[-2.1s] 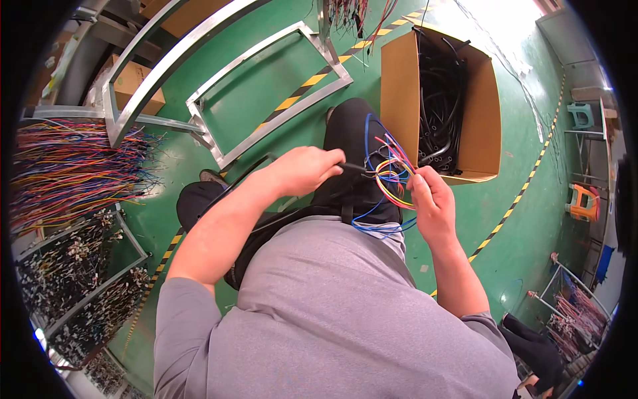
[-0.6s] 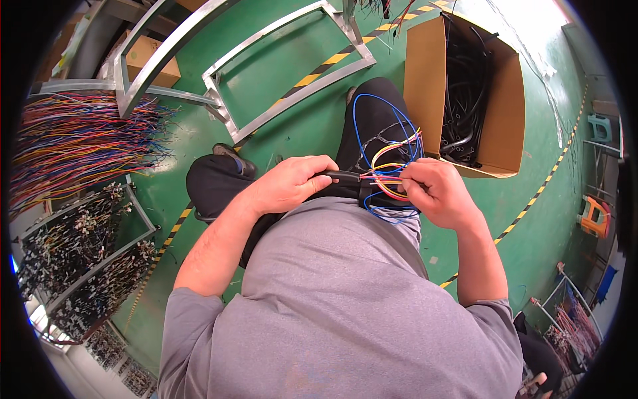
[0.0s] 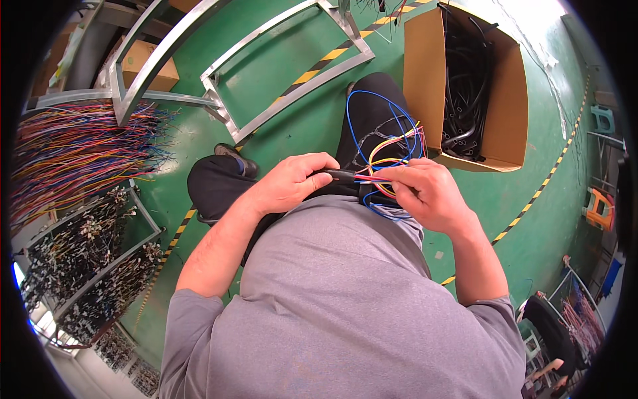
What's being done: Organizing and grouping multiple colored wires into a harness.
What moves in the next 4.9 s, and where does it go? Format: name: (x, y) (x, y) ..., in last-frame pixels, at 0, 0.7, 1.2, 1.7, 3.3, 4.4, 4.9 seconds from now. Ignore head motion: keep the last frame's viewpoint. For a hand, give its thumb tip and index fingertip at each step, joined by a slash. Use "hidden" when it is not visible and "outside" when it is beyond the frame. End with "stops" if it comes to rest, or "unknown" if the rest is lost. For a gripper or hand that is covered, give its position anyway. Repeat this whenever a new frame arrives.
multicolored wire harness with black sleeving: (380, 174) (379, 173) (376, 175) (372, 175) (369, 161) (380, 142) (371, 149)
left hand: (330, 178)/(333, 172) (330, 181)/(335, 173) (335, 185)/(340, 174) (335, 185)/(340, 175) (337, 169)/(338, 156) (355, 167)/(358, 153) (344, 142)/(359, 130)
right hand: (397, 185)/(380, 174) (395, 177)/(386, 173) (384, 179)/(379, 183) (379, 185)/(381, 188) (368, 184)/(365, 175) (374, 167)/(379, 168) (384, 169)/(367, 165)

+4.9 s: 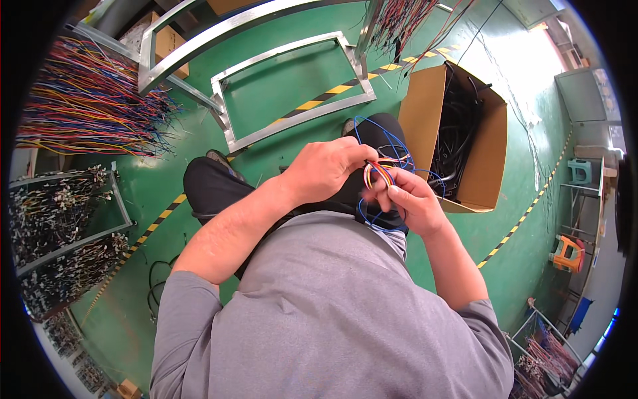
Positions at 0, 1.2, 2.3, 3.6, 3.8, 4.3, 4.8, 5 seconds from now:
multicolored wire harness with black sleeving: (379, 173) (384, 174) (378, 181) (373, 170) (369, 177) (370, 176) (366, 169) (372, 167)
left hand: (356, 164)/(371, 156) (363, 185)/(366, 172) (360, 191)/(362, 177) (352, 188)/(354, 175) (347, 183)/(346, 174) (342, 189)/(343, 176) (336, 197)/(334, 187) (334, 201)/(330, 191)
right hand: (389, 189)/(375, 185) (396, 187)/(401, 190) (376, 189)/(374, 180) (366, 184)/(364, 191) (376, 191)/(368, 199) (374, 191)/(363, 202) (358, 199)/(353, 200) (344, 198)/(344, 198)

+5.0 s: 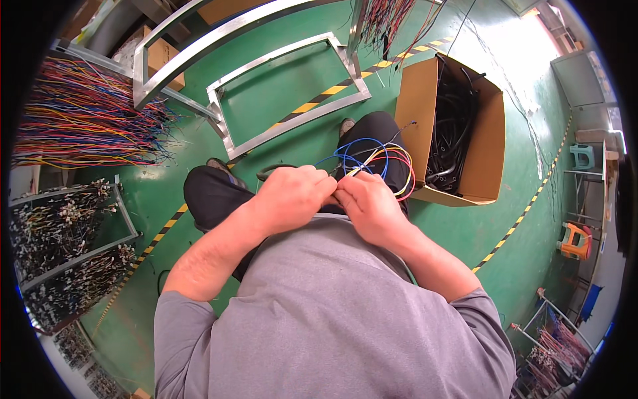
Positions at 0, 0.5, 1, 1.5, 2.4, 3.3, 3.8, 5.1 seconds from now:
multicolored wire harness with black sleeving: (367, 165) (341, 167) (313, 146) (281, 80) (288, 98) (310, 127) (307, 130) (351, 175)
left hand: (330, 200)/(326, 190) (319, 166)/(319, 159) (295, 132)/(301, 133) (262, 66)/(262, 59) (251, 80)/(261, 82) (242, 110)/(246, 113) (235, 101)/(245, 99) (336, 140)/(331, 135)
right hand: (340, 197)/(340, 196) (363, 172)/(367, 160) (310, 164)/(303, 140) (291, 123)/(293, 101) (308, 106)/(302, 98) (444, 125)/(435, 122) (403, 158)/(399, 142) (386, 162)/(357, 115)

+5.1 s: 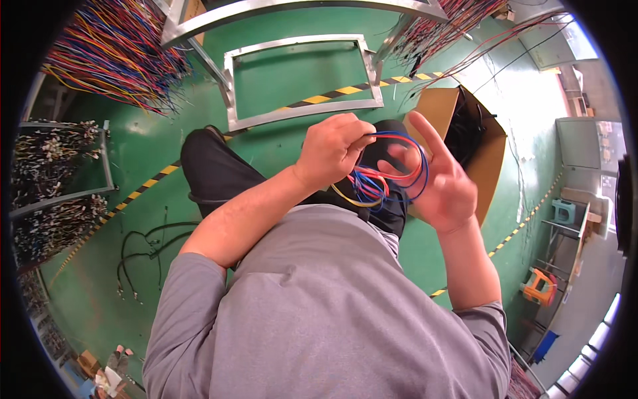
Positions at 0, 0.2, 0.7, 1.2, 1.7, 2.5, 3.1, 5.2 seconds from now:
multicolored wire harness with black sleeving: (377, 176) (373, 170) (365, 185) (362, 197) (358, 190) (364, 171) (364, 169) (374, 187)
left hand: (371, 139)/(369, 134) (363, 139)/(363, 133) (352, 160)/(351, 155) (362, 177)/(365, 166) (357, 173)/(358, 161) (333, 139)/(333, 135) (338, 160)/(339, 147) (353, 159)/(347, 154)
right hand: (426, 172)/(401, 122) (409, 188)/(398, 161) (421, 186)/(414, 181) (380, 179)/(381, 183) (375, 164)/(373, 173) (421, 163)/(411, 163) (407, 190)/(408, 208) (415, 170)/(405, 168)

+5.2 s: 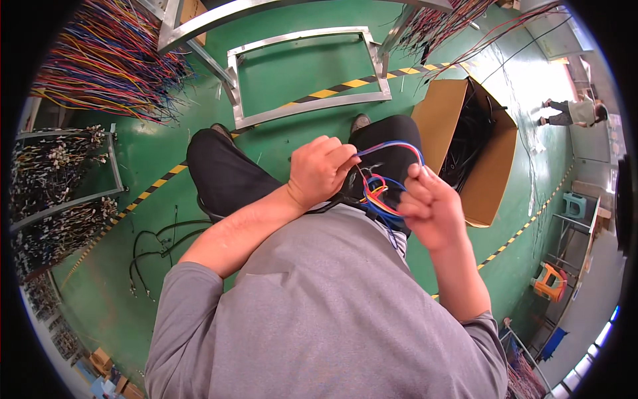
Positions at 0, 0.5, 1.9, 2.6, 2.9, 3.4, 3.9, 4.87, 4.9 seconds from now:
multicolored wire harness with black sleeving: (379, 187) (376, 190) (360, 196) (352, 179) (350, 177) (320, 173) (294, 166) (286, 191) (286, 189)
left hand: (356, 157)/(350, 153) (351, 158)/(345, 154) (358, 187)/(354, 175) (353, 169)/(349, 160) (351, 169)/(351, 160) (320, 147)/(322, 139) (256, 101)/(278, 102) (265, 160)/(280, 167) (260, 158)/(276, 164)
right hand: (422, 169)/(410, 167) (433, 175)/(416, 165) (392, 193)/(394, 199) (379, 166)/(373, 184) (368, 171)/(362, 186) (350, 158)/(346, 154) (326, 171)/(313, 163) (307, 183)/(312, 190) (310, 180)/(313, 188)

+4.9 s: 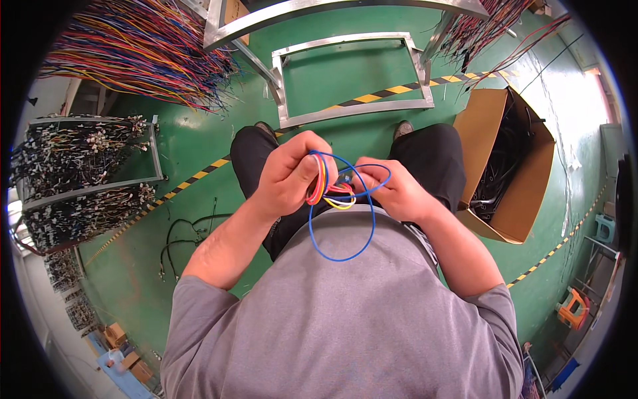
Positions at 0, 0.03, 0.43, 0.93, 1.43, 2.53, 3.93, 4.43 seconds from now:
multicolored wire harness with black sleeving: (331, 188) (331, 186) (331, 148) (334, 111) (358, 114) (391, 158) (407, 159) (400, 172)
left hand: (314, 155)/(327, 163) (309, 152)/(324, 160) (308, 105)/(323, 115) (324, 86)/(323, 91) (351, 84)/(345, 78) (406, 142)/(402, 138) (385, 156)/(388, 141) (375, 163)/(388, 150)
right hand: (352, 182)/(355, 190) (354, 179)/(356, 188) (366, 181)/(365, 176) (336, 155)/(337, 142) (356, 127)/(353, 124) (427, 159)/(429, 164) (422, 165)/(428, 125) (417, 169)/(413, 148)

